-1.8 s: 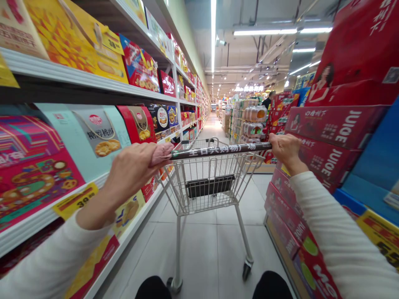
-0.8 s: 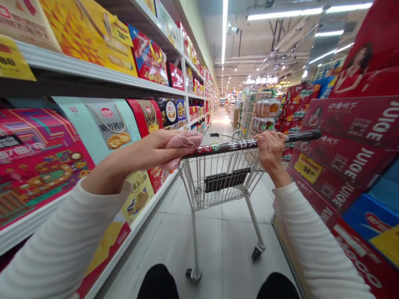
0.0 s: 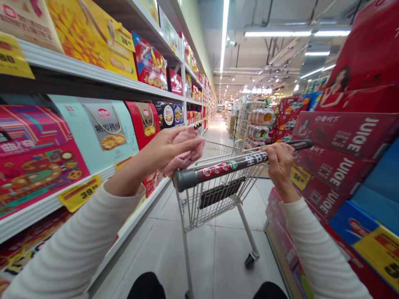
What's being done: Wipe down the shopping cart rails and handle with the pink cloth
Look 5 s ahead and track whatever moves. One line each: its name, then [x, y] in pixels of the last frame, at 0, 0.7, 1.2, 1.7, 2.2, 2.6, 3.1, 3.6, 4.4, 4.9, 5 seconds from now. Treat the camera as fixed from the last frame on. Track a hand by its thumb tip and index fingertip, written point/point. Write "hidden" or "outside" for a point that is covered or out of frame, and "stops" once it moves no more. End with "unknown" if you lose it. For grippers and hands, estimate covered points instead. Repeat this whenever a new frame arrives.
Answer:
pink cloth: [187, 148] [187, 169] [202, 160] [227, 162] [213, 167] [261, 170] [205, 176] [249, 179] [210, 186] [240, 201] [239, 196]
metal shopping cart: [217, 183] [208, 184] [212, 187] [209, 185] [212, 181] [210, 183] [206, 184] [204, 180] [205, 176] stops
left hand: [200, 138]/[192, 145] [193, 171]/[197, 174] [204, 162]/[207, 165] [226, 163]/[232, 163] [216, 170]/[222, 165] [269, 184]/[266, 167] [206, 175]/[211, 172] [253, 190]/[250, 175] [209, 193]/[213, 182] [237, 210]/[237, 192] [233, 205]/[237, 188]
right hand: [270, 148]/[263, 158] [277, 149]/[267, 159] [281, 142]/[268, 152] [271, 167]/[246, 172] [289, 166]/[258, 174] unknown

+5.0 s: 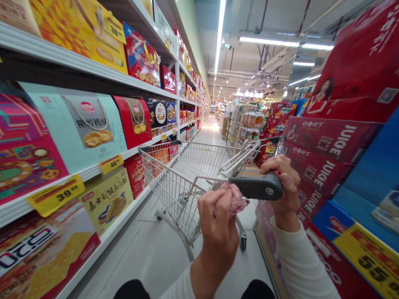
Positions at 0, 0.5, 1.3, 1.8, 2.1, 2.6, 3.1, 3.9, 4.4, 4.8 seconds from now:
pink cloth: [233, 199] [216, 173] [216, 181] [193, 179] [193, 181] [222, 182] [214, 201] [230, 216] [233, 214] [247, 214]
metal shopping cart: [198, 178] [200, 178] [193, 185] [192, 186] [191, 186] [193, 185] [194, 188] [197, 190] [200, 190] [200, 191]
left hand: [227, 207]/[232, 190] [220, 177]/[228, 173] [218, 187]/[224, 182] [195, 184]/[199, 180] [195, 185]/[197, 180] [223, 178]/[221, 185] [210, 212]/[215, 202] [226, 223]/[232, 212] [228, 222]/[235, 210] [241, 222]/[252, 213]
right hand: [284, 173]/[264, 180] [283, 173]/[265, 181] [327, 173]/[298, 172] [270, 166]/[275, 182] [270, 165]/[274, 182] [271, 167]/[274, 181] [272, 169]/[275, 183] [272, 169]/[273, 181] [272, 172]/[273, 183] [272, 173]/[272, 183]

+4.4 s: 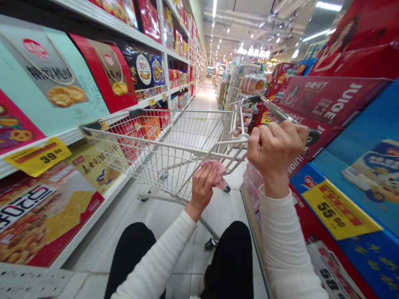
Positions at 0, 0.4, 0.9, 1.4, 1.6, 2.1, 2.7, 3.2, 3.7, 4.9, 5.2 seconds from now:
pink cloth: [216, 174] [229, 173] [221, 167] [222, 170] [217, 183] [217, 185] [212, 192] [204, 186] [202, 184] [191, 192] [191, 190]
left hand: [211, 180]/[217, 170] [223, 180]/[233, 172] [215, 178]/[219, 168] [217, 181]/[222, 172] [215, 188]/[221, 182] [214, 192]/[221, 185] [207, 198]/[216, 191] [201, 193]/[209, 185] [199, 192]/[206, 183] [191, 199]/[193, 189] [190, 193]/[192, 189]
right hand: [256, 132]/[256, 144] [256, 132]/[255, 144] [247, 173]/[255, 156] [238, 161]/[237, 158] [238, 161]/[237, 158] [238, 162]/[237, 159] [235, 166]/[244, 154] [234, 169]/[238, 162] [232, 171]/[238, 162] [219, 182]/[218, 181] [219, 183]/[218, 181]

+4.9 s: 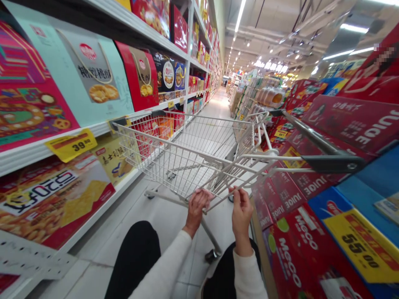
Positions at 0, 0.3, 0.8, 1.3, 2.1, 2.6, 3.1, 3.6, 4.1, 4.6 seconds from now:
pink cloth: [203, 198] [204, 196] [196, 205] [205, 208] [207, 186] [211, 171] [231, 176] [223, 154] [231, 155] [236, 171]
metal shopping cart: [195, 154] [195, 154] [195, 155] [197, 155] [197, 156] [196, 157] [197, 154] [197, 151] [200, 152] [203, 152]
left hand: [203, 204]/[207, 195] [202, 198]/[204, 194] [200, 203]/[200, 201] [208, 207]/[208, 204] [205, 189]/[207, 182] [207, 173]/[213, 165] [227, 178]/[234, 172] [217, 160]/[224, 149] [226, 160]/[236, 149] [232, 177]/[243, 167]
right hand: [236, 192]/[234, 190] [237, 193]/[234, 190] [237, 193]/[234, 190] [236, 193]/[234, 190] [232, 194]/[233, 193] [234, 193]/[235, 192] [248, 185]/[249, 183] [268, 170]/[275, 159] [261, 164]/[254, 154] [259, 167]/[252, 158]

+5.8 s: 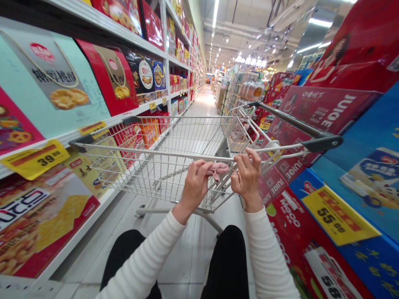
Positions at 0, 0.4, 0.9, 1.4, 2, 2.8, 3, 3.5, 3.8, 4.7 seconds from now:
pink cloth: [216, 171] [220, 176] [222, 178] [224, 168] [214, 187] [210, 184] [212, 175] [211, 180] [204, 195] [199, 198]
left hand: [206, 174]/[214, 166] [218, 179]/[221, 173] [222, 181]/[225, 173] [219, 176]/[222, 169] [210, 186]/[219, 184] [213, 190]/[215, 183] [214, 184]/[220, 179] [210, 188]/[217, 182] [203, 198]/[209, 192] [198, 201]/[204, 195]
right hand: [235, 172]/[230, 161] [236, 175]/[232, 163] [237, 176]/[233, 165] [238, 176]/[234, 166] [240, 177]/[236, 161] [231, 177]/[226, 157] [228, 177]/[222, 157] [224, 176]/[217, 157] [223, 179]/[218, 158] [219, 186]/[218, 168]

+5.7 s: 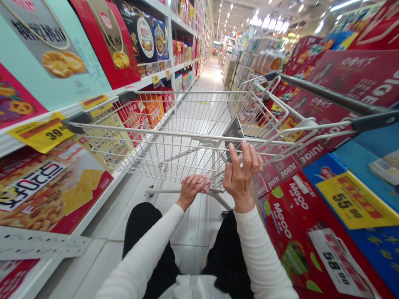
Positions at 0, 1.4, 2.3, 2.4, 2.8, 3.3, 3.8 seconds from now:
pink cloth: [201, 183] [197, 155] [199, 147] [208, 148] [202, 149] [198, 153] [197, 160]
left hand: [200, 184]/[205, 181] [196, 157]/[198, 150] [200, 150]/[204, 142] [210, 152]/[214, 145] [204, 152]/[209, 145] [200, 157]/[205, 152] [201, 164]/[204, 158]
right hand: [229, 164]/[231, 145] [225, 158]/[226, 137] [219, 163]/[224, 147] [219, 164]/[224, 148] [219, 166]/[223, 150] [215, 173]/[219, 160] [207, 177]/[208, 166]

